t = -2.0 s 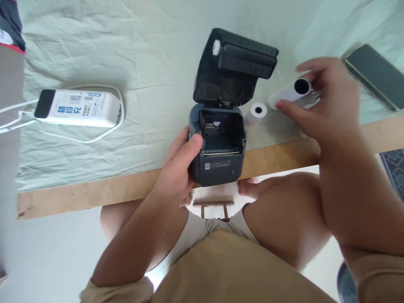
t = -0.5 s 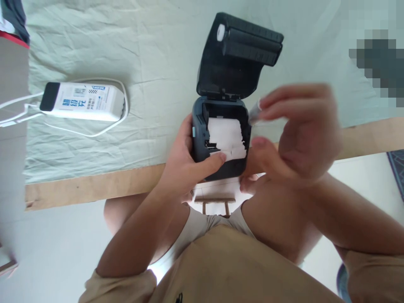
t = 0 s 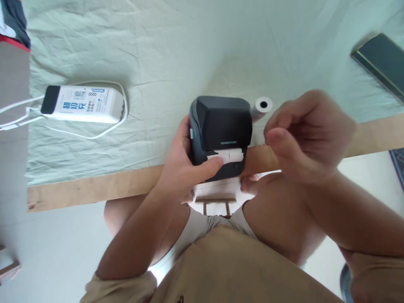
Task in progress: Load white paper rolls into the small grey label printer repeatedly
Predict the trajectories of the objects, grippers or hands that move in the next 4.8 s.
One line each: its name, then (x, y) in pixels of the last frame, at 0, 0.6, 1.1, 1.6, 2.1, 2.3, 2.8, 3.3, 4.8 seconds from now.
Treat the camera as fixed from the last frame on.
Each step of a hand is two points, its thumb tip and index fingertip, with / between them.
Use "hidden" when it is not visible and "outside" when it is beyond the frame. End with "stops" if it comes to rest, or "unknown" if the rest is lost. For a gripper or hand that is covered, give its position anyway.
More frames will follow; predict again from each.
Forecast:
thin white paper roll with wide black core: hidden hidden hidden (229, 134) (353, 51) (335, 72) (294, 91) stops
thick white paper roll with narrow core: (261, 108) (261, 108) (261, 108) (261, 108) (261, 108) (261, 108) (261, 108) (261, 108) (227, 129)
left hand: (229, 153)/(207, 118) (195, 115)/(208, 129) (189, 117)/(202, 140) (210, 119)/(214, 120) (205, 121)/(212, 120) (204, 123)/(211, 120) (204, 124)/(210, 123) (202, 118)/(210, 122) (214, 124)/(218, 125)
right hand: (260, 129)/(272, 137) (234, 137)/(259, 148) (236, 152)/(268, 145) (238, 122)/(238, 125) outside/(308, 51) (299, 71)/(309, 79) (275, 101)/(289, 74) (258, 116)/(251, 102) (231, 128)/(230, 136)

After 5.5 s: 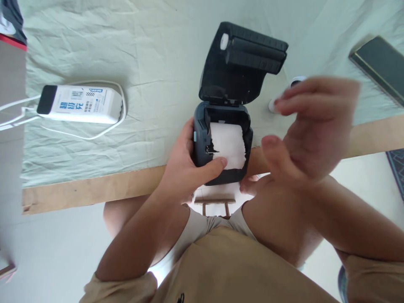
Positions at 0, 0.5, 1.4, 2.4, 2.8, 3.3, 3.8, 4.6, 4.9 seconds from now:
thin white paper roll with wide black core: (285, 94) (285, 94) (285, 94) (285, 94) (285, 94) (285, 94) (285, 94) (230, 122) (225, 130)
thick white paper roll with narrow core: (226, 137) (226, 137) (226, 137) (226, 137) (231, 137) (284, 109) (260, 113) stops
left hand: (229, 157)/(213, 121) (229, 163)/(209, 119) (194, 122)/(205, 126) (207, 121)/(211, 125) (209, 122)/(214, 125) (204, 121)/(212, 124) (203, 123)/(212, 125) (207, 119)/(209, 126) (205, 120)/(209, 126)
right hand: (256, 144)/(262, 111) (246, 144)/(234, 99) (248, 139)/(237, 102) (251, 113)/(257, 117) (235, 145)/(223, 122) (251, 119)/(261, 109) unknown

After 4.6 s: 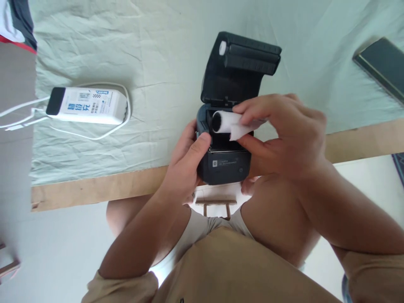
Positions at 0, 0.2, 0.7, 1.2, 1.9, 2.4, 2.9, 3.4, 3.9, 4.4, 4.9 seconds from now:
thin white paper roll with wide black core: (232, 123) (228, 131) (228, 138) (228, 138) (228, 138) (228, 138) (228, 138) (228, 137) (335, 74) (292, 94) (292, 94)
left hand: (210, 120)/(212, 127) (208, 121)/(212, 127) (231, 158)/(214, 119) (231, 152)/(214, 121) (200, 121)/(211, 120) (191, 121)/(202, 141) (193, 116)/(209, 142) (193, 123)/(208, 128) (193, 118)/(215, 131) (197, 121)/(215, 136) (213, 131)/(217, 134)
right hand: (240, 125)/(236, 130) (242, 127)/(241, 143) (256, 136)/(260, 114) (251, 132)/(273, 149) (243, 139)/(260, 162) (235, 155)/(264, 146) (272, 119)/(292, 131) (230, 142)/(222, 131) (290, 74)/(308, 82) (273, 106)/(285, 79) (255, 131)/(240, 112)

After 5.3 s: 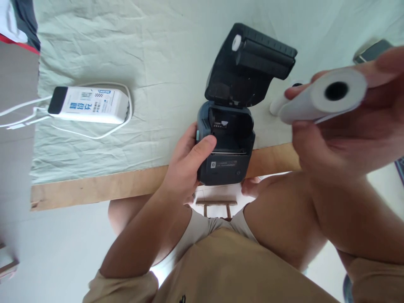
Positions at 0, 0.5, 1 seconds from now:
thick white paper roll with narrow core: (248, 121) (228, 125) (229, 125)

